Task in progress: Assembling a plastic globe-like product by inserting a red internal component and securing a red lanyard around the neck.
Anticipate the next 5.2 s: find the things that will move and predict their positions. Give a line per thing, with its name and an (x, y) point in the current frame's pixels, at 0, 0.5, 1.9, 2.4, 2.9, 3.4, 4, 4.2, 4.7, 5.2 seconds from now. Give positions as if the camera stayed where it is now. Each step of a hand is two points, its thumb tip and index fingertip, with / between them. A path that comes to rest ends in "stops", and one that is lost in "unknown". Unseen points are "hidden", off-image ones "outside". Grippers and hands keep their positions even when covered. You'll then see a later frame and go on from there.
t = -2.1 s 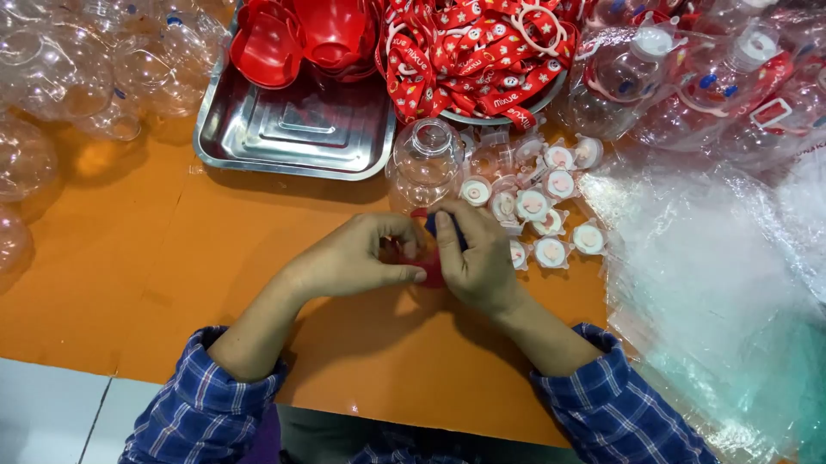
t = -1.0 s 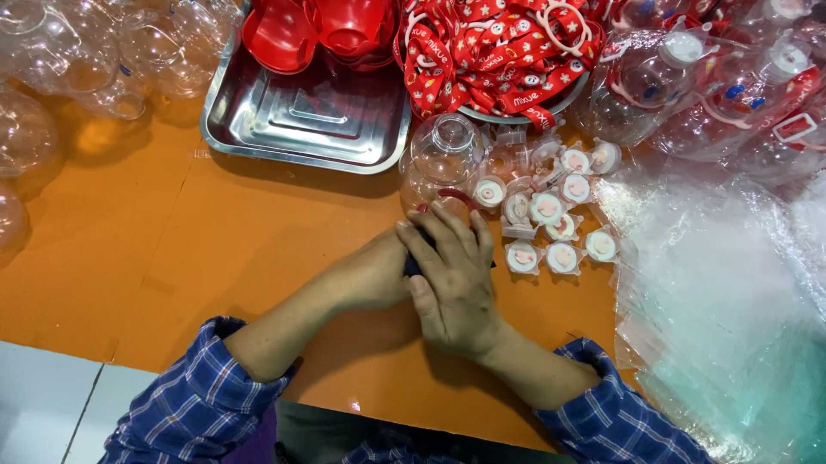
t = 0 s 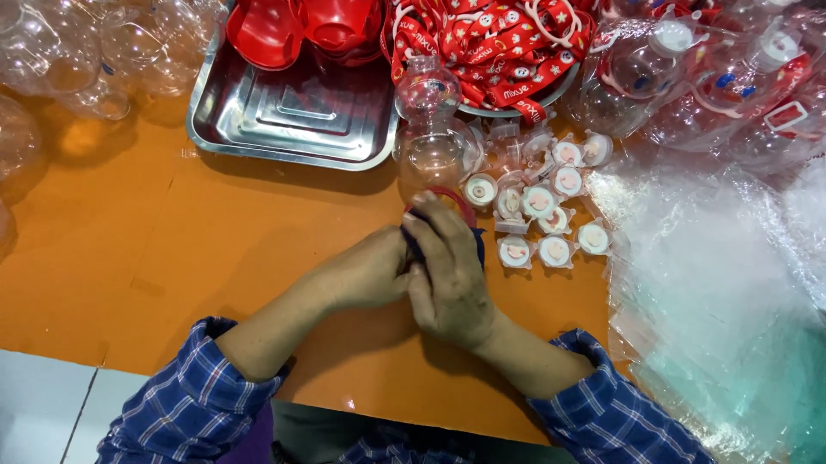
red plastic shell piece: (445, 201) (436, 194) (451, 198) (422, 220) (461, 232) (470, 199) (445, 238) (441, 237) (443, 233) (435, 209)
dark blue cloth: (436, 242) (428, 231) (412, 208) (435, 222) (415, 221) (421, 215) (475, 178) (464, 179) (459, 194) (455, 229)
left hand: (422, 272)/(424, 272) (428, 266)/(404, 284) (429, 270)/(406, 278) (434, 270)/(412, 281) (435, 268)/(413, 281) (435, 265)/(405, 283) (444, 262)/(432, 280) (446, 258)/(433, 276) (447, 257)/(425, 268) (435, 262)/(430, 271)
right hand: (416, 260)/(405, 215) (431, 242)/(414, 214) (396, 279)/(405, 201) (431, 239)/(439, 188) (415, 263)/(389, 244) (429, 238)/(409, 214) (490, 202)/(478, 166) (476, 200)/(462, 166) (481, 214)/(455, 193) (431, 221)/(438, 211)

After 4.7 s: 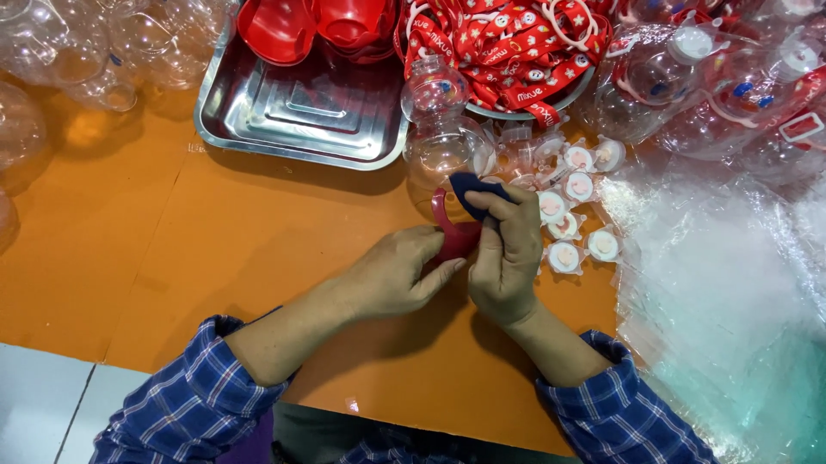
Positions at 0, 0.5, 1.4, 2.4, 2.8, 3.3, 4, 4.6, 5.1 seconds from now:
red plastic shell piece: (456, 235) (449, 210) (451, 225) (429, 237) (425, 230) (412, 243) (420, 217) (425, 274) (429, 205)
dark blue cloth: (475, 196) (469, 232) (468, 220) (472, 203) (508, 184) (435, 227) (414, 246) (439, 228) (428, 237)
left hand: (459, 260)/(436, 270) (446, 264)/(441, 273) (449, 260)/(460, 240) (407, 191)/(432, 181) (387, 175)/(413, 186) (399, 192)/(425, 190) (409, 186)/(437, 199) (405, 205)/(430, 218) (410, 197)/(438, 204)
right hand: (497, 217)/(471, 195) (445, 223)/(453, 212) (474, 218)/(474, 226) (497, 219)/(479, 212) (517, 202)/(521, 169) (429, 241)/(428, 226) (401, 271)/(398, 261) (433, 227)/(438, 221) (431, 258)/(419, 241)

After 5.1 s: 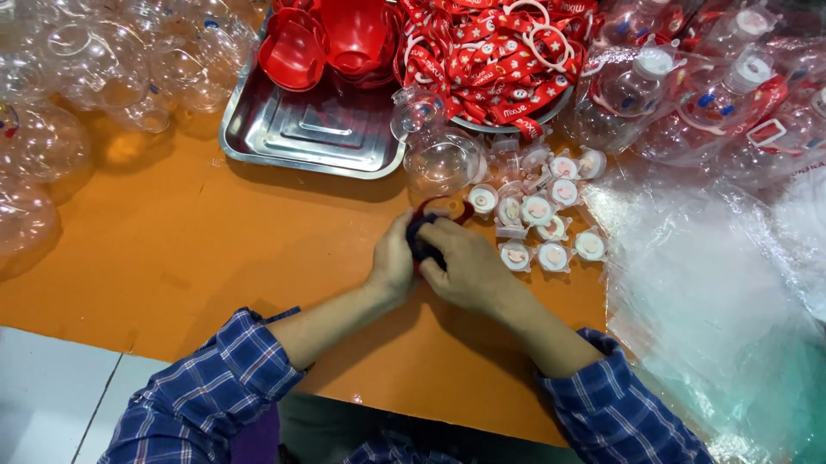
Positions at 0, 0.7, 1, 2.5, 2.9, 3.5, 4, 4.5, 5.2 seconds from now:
red plastic shell piece: (427, 213) (431, 214) (438, 241) (432, 225) (474, 224) (435, 258) (436, 232) (427, 261) (425, 248)
dark blue cloth: (425, 240) (428, 242) (483, 199) (427, 260) (427, 240) (453, 231) (426, 263) (440, 242) (432, 241)
right hand: (428, 259)/(417, 244) (432, 258)/(422, 244) (478, 224)/(480, 212) (433, 272)/(417, 265) (419, 260)/(417, 247) (458, 253)/(461, 246) (427, 277)/(417, 262) (444, 268)/(446, 253) (434, 263)/(430, 248)

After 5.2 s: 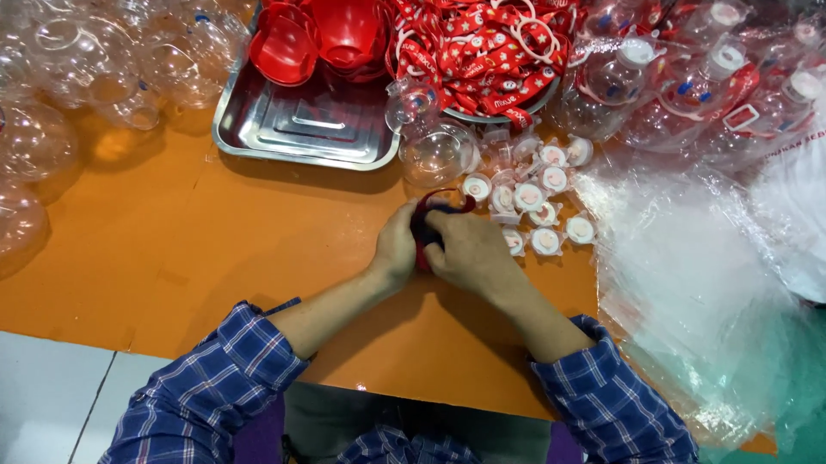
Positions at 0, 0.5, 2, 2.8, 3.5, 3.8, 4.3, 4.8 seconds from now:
red plastic shell piece: (423, 232) (434, 218) (434, 238) (430, 213) (428, 258) (433, 247) (427, 213) (427, 218)
dark blue cloth: (431, 224) (432, 240) (451, 199) (430, 250) (433, 216) (447, 218) (428, 229) (433, 243)
right hand: (434, 245)/(429, 231) (437, 260)/(433, 247) (460, 221)/(464, 211) (433, 255)/(410, 238) (433, 212)/(433, 201) (451, 238)/(456, 234) (428, 248)/(426, 240) (440, 256)/(435, 253)

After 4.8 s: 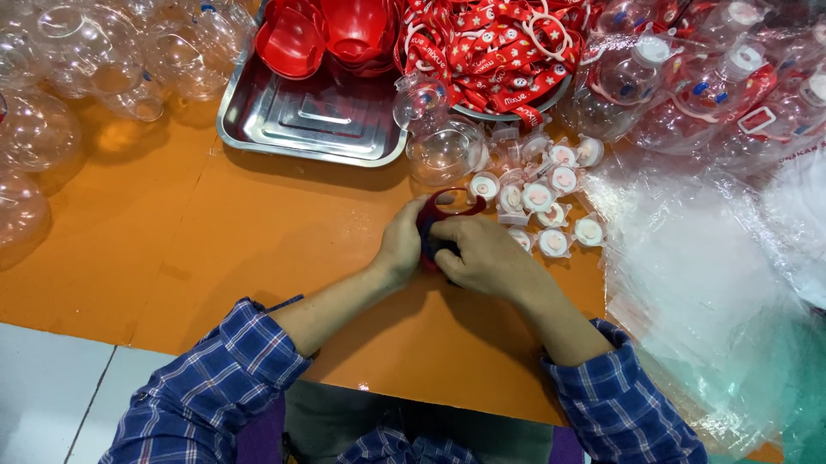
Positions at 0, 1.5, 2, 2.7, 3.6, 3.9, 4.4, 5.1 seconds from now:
red plastic shell piece: (432, 217) (476, 205) (428, 227) (429, 222) (431, 241) (410, 224) (420, 226) (470, 217)
dark blue cloth: (438, 242) (436, 239) (447, 248) (445, 179) (485, 232) (526, 201) (506, 206) (484, 190)
left hand: (416, 194)/(441, 203) (423, 194)/(443, 208) (440, 175)/(464, 192) (429, 191)/(442, 197) (409, 178)/(430, 220) (384, 166)/(417, 191) (402, 175)/(414, 216) (462, 194)/(442, 226)
right hand: (445, 256)/(439, 253) (434, 234)/(425, 225) (424, 270)/(432, 248) (459, 221)/(438, 183) (495, 211)/(479, 211) (519, 194)/(537, 164) (491, 200)/(496, 181) (480, 236)/(472, 231)

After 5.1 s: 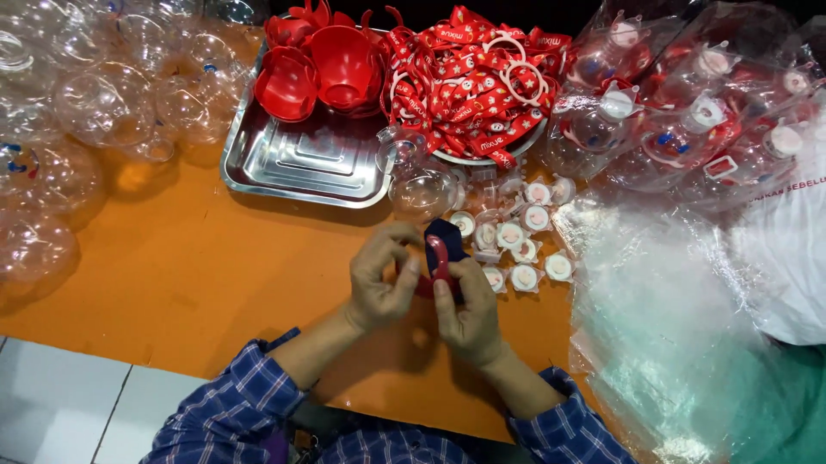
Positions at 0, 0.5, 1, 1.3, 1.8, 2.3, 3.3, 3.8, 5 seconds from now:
red plastic shell piece: (430, 268) (433, 272) (431, 279) (433, 295) (448, 272) (444, 278) (456, 270) (458, 246) (397, 257)
dark blue cloth: (445, 241) (448, 250) (447, 260) (448, 259) (452, 262) (447, 267) (450, 255) (458, 283) (440, 272)
clear globe-shaped bottle: (417, 175) (416, 178) (408, 203) (401, 229) (433, 237) (427, 245) (446, 252) (450, 228) (393, 251)
left hand: (417, 255)/(403, 278) (434, 150)/(394, 134) (409, 210)/(395, 147) (403, 221)/(399, 166) (426, 231)/(427, 180) (450, 253)/(421, 186) (412, 254)/(402, 174) (467, 280)/(421, 195) (420, 288)/(367, 230)
right hand: (440, 283)/(435, 275) (447, 275)/(444, 274) (464, 272)/(455, 271) (475, 274)/(455, 280) (492, 253)/(472, 270) (486, 257)/(467, 276) (421, 291)/(486, 209) (486, 254)/(480, 211) (423, 276)/(430, 235)

